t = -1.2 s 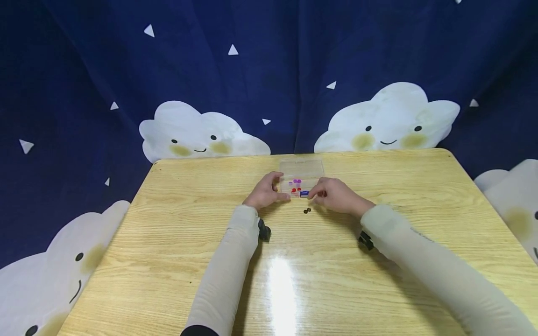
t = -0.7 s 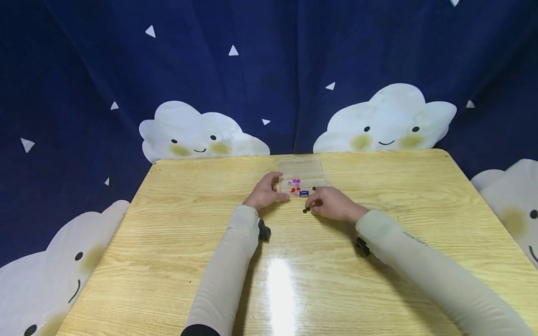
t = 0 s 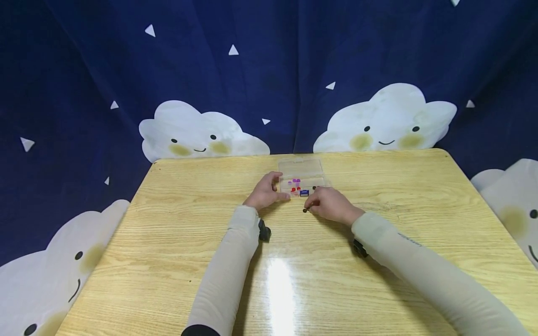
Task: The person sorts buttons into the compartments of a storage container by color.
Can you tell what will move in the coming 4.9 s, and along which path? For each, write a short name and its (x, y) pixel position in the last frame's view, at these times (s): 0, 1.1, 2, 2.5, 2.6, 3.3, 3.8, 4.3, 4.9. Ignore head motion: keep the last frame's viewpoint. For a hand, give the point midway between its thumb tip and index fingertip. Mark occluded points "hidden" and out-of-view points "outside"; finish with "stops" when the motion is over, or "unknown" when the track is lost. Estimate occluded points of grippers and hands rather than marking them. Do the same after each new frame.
small black button: (308, 208) (309, 207) (318, 198) (319, 191) stops
right hand: (310, 209) (311, 208) (320, 198) (323, 190) (324, 188) (324, 181) (319, 182) stops

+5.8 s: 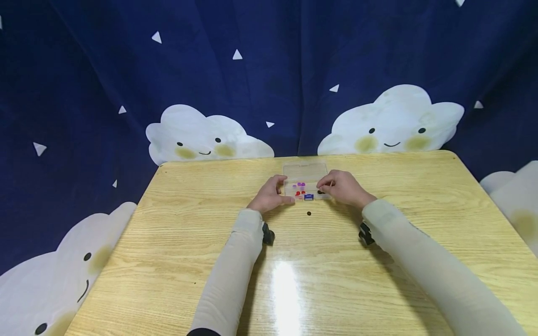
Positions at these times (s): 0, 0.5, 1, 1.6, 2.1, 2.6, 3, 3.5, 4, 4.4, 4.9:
small black button: (308, 214) (308, 214) (308, 214) (308, 214) (308, 213) (308, 214) (308, 214) (309, 214) (310, 214) (315, 207) (322, 199)
right hand: (322, 187) (321, 189) (316, 201) (312, 212) (309, 213) (310, 213) (310, 214) (311, 215) (312, 214) (318, 206) (326, 197)

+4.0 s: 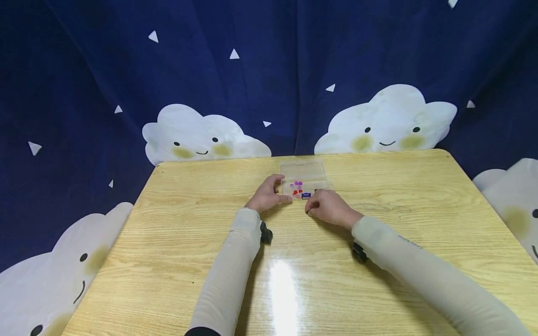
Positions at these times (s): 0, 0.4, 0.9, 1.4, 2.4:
small black button: (307, 213) (312, 205) (319, 197) (319, 190) (318, 191)
right hand: (310, 213) (315, 204) (322, 196) (323, 189) (321, 184)

